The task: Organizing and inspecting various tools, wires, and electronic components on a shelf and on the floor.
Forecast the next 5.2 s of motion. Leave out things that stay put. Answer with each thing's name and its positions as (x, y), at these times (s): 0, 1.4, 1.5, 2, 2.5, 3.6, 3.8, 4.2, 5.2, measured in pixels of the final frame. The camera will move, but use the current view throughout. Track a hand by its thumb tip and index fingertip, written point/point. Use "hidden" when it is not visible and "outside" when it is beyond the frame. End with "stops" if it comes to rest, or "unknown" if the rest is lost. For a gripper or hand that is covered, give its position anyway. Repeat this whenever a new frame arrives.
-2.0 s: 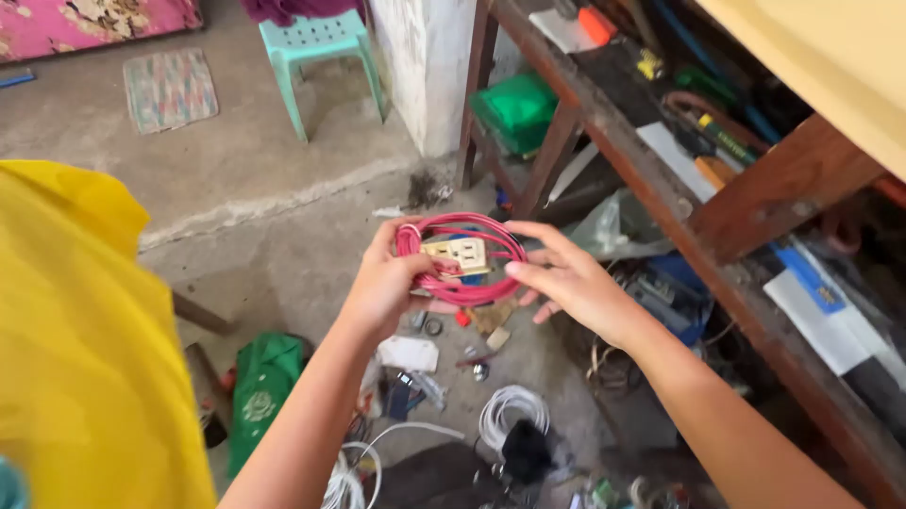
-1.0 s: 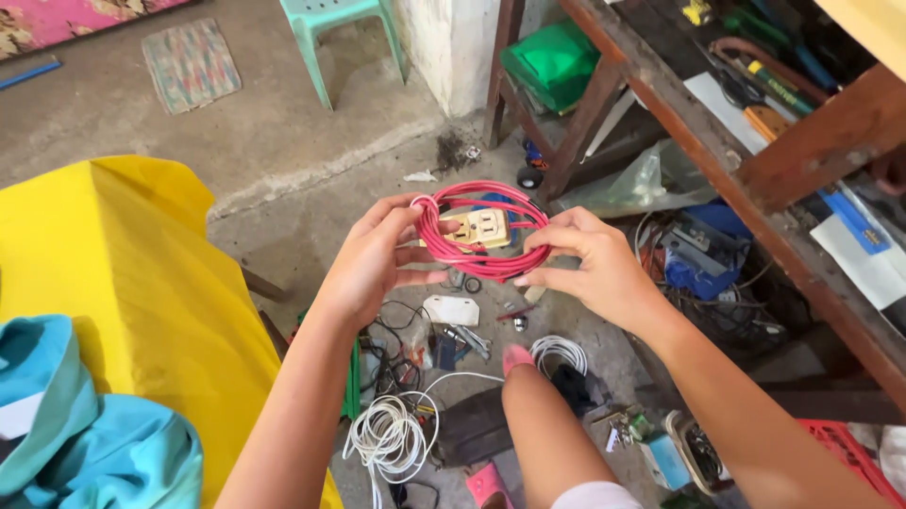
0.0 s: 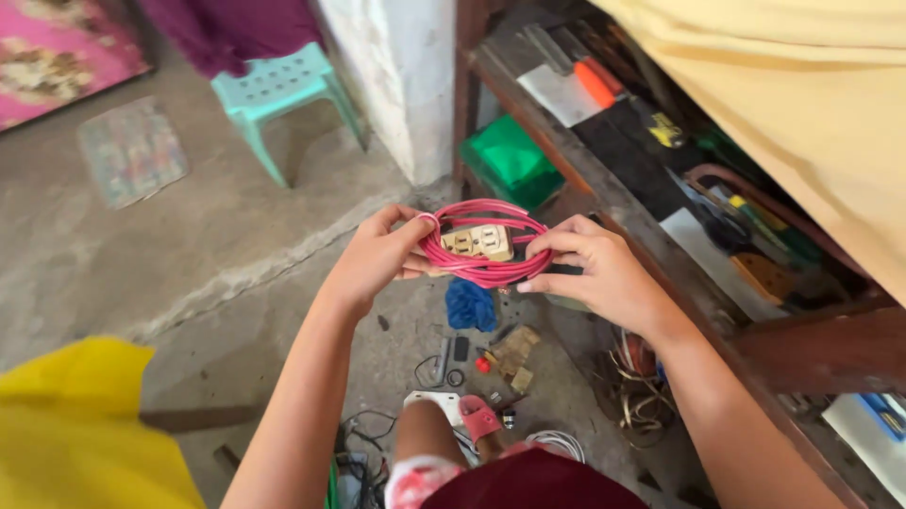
coiled pink extension cord with cream socket: (484, 243) outside (428, 28) (513, 99) (547, 133) outside outside outside outside
left hand: (429, 220)/(431, 227) (440, 52)/(464, 108) (460, 79)/(476, 133) (509, 176)/(519, 173) (543, 168)/(545, 178) (551, 32)/outside (547, 7)/outside (557, 10)/outside (557, 29)/(562, 7)
right hand: (531, 287)/(526, 255) (431, 124)/(452, 128) (444, 144)/(465, 152) (487, 201)/(522, 205) (556, 217)/(561, 216) (569, 18)/(573, 33) (564, 12)/(562, 19) (573, 8)/(571, 17) (577, 52)/(590, 48)

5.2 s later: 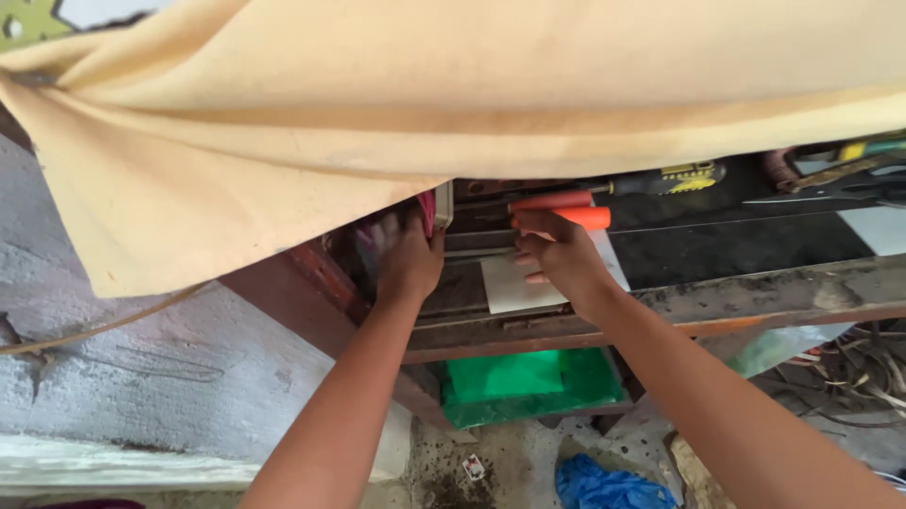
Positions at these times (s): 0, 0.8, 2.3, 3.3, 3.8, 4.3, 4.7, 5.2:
coiled pink extension cord with cream socket: (429, 208) (414, 220) hidden hidden hidden hidden hidden hidden
left hand: (443, 233)/(417, 208) (755, 363)/(744, 326) outside outside outside outside outside outside
right hand: (526, 242)/(518, 217) (885, 385)/(846, 359) outside outside outside outside outside outside

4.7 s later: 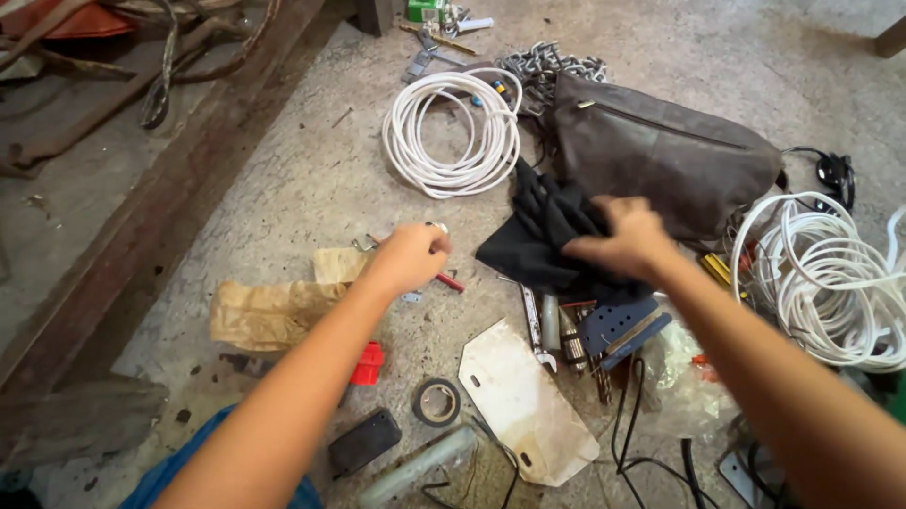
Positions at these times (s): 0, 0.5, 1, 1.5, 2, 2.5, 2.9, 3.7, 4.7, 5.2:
black cloth rag: (552, 238) (559, 229) (599, 263) (568, 264) (557, 273) (540, 271) (539, 270) (533, 261) (512, 248) (477, 240)
silver open-end wrench: (535, 325) (535, 325) (535, 325) (535, 325) (485, 274) hidden hidden (498, 296) hidden hidden
grey metal tube socket: (549, 320) (549, 320) (549, 320) (549, 320) hidden hidden hidden (506, 329) hidden hidden
left hand: (441, 254)/(445, 247) (490, 298)/(492, 291) (503, 321)/(526, 302) (504, 301)/(513, 298) (489, 307)/(506, 301) (489, 299)/(494, 291) (490, 301)/(494, 298) (502, 291)/(487, 251) unknown
right hand: (570, 253)/(601, 197) (582, 227)/(602, 225) (617, 226)/(619, 234) (570, 240)/(574, 247) (546, 301)/(563, 274) (536, 331)/(556, 280) (549, 323)/(547, 273) (551, 259)/(528, 242) (486, 278)/(463, 268) unknown

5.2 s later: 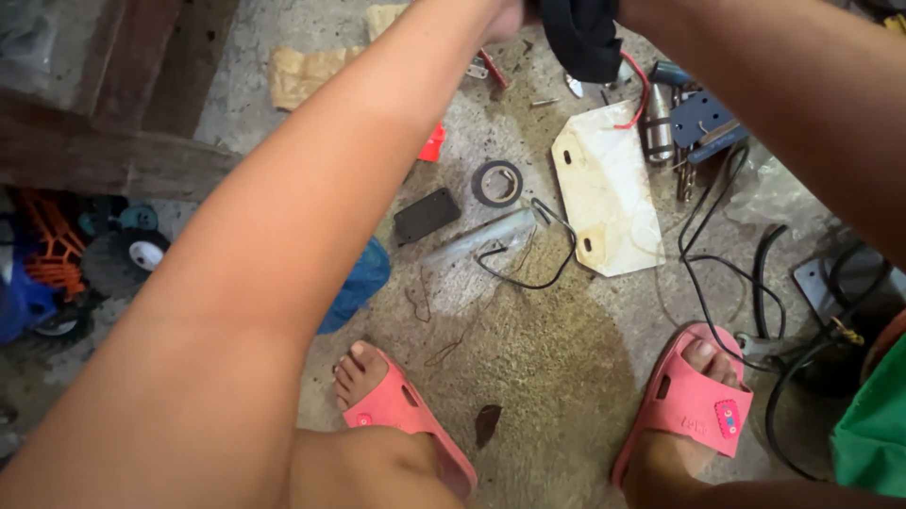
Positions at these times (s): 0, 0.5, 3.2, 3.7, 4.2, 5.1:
black cloth rag: (585, 16) (543, 12) (573, 53) outside outside outside

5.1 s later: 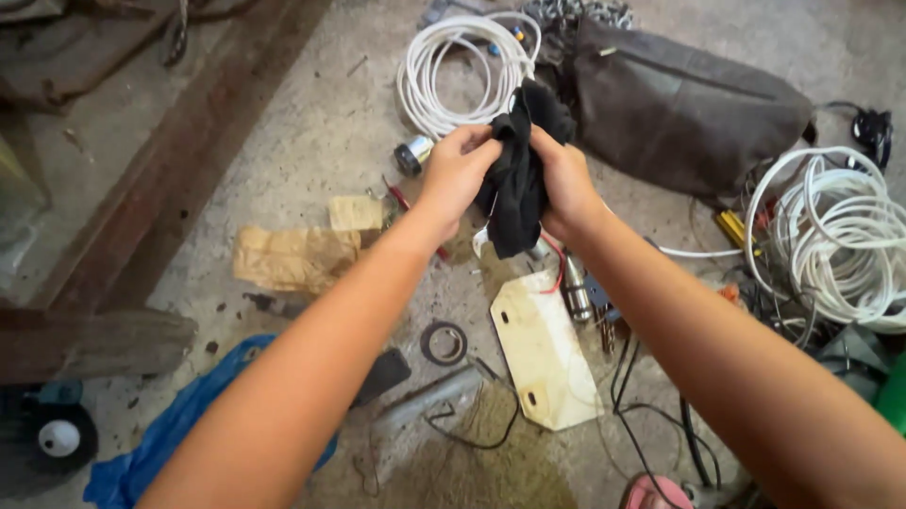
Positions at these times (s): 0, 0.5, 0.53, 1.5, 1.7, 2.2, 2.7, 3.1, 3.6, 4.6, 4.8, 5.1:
black cloth rag: (520, 170) (518, 191) (517, 189) (544, 182) (539, 176) (528, 174) (536, 166) (540, 160) (558, 106) (517, 141) (525, 163) (540, 167)
silver open-end wrench: (484, 229) (493, 235) (494, 235) (511, 246) (489, 232) (502, 221) (520, 212) (519, 198) (544, 192) (509, 200) (525, 209) (492, 119)
left hand: (495, 142)/(503, 134) (489, 167)/(509, 174) (486, 167)/(504, 171) (531, 201)/(526, 210) (508, 187)/(509, 185) (501, 180)/(504, 172) (502, 157)/(504, 153) (504, 161)/(508, 152) (529, 173)/(534, 188) (510, 189)/(495, 189) (521, 181)/(501, 189) (479, 120)/(475, 121)
right hand: (532, 122)/(506, 128) (525, 138)/(515, 161) (523, 141)/(512, 158) (577, 111)/(554, 134) (592, 110)/(555, 120) (523, 153)/(510, 152) (540, 126)/(511, 145) (554, 116)/(536, 117) (565, 73)/(567, 65) (532, 123)/(510, 120) (517, 141)/(512, 134) (531, 129)/(525, 128)

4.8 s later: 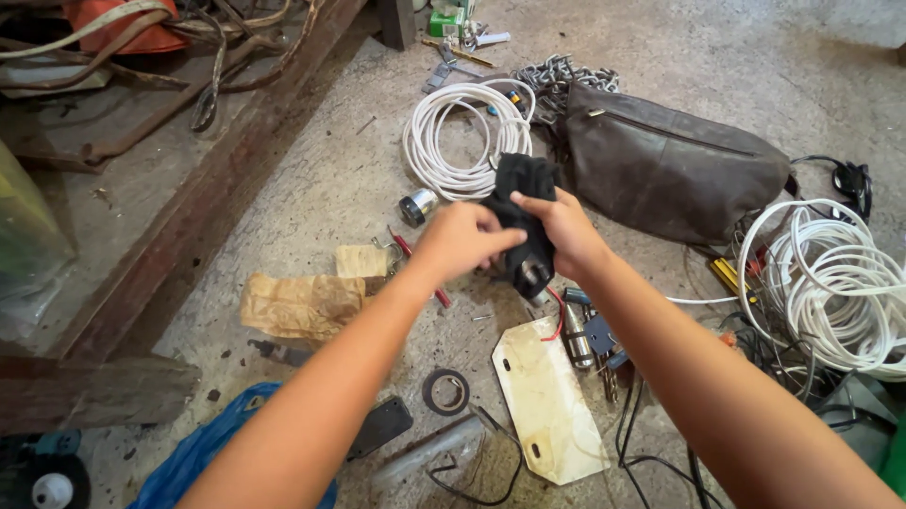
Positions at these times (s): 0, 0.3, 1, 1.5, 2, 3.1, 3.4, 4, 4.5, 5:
black cloth rag: (522, 219) (536, 222) (522, 259) (583, 209) (578, 201) (537, 197) (522, 194) (550, 217) (537, 194) (558, 210)
silver open-end wrench: (524, 262) (490, 180) (465, 208) (517, 183) (484, 180) (456, 166) (473, 175) (514, 198) (511, 187) (525, 216)
left hand: (519, 236)/(501, 243) (478, 181)/(475, 181) (422, 167)/(446, 179) (465, 180)/(477, 179) (443, 167)/(453, 167) (471, 178)/(478, 184) (481, 194)/(482, 164) (510, 213)/(509, 190) (510, 203)/(502, 195) (523, 221)/(524, 225)
right hand: (514, 199)/(509, 192) (527, 188)/(521, 187) (522, 237)/(510, 239) (586, 145)/(588, 147) (637, 150)/(582, 160) (569, 156)/(552, 176) (587, 139)/(526, 145) (546, 169)/(537, 176) (541, 176)/(536, 159) (557, 170)/(553, 170)

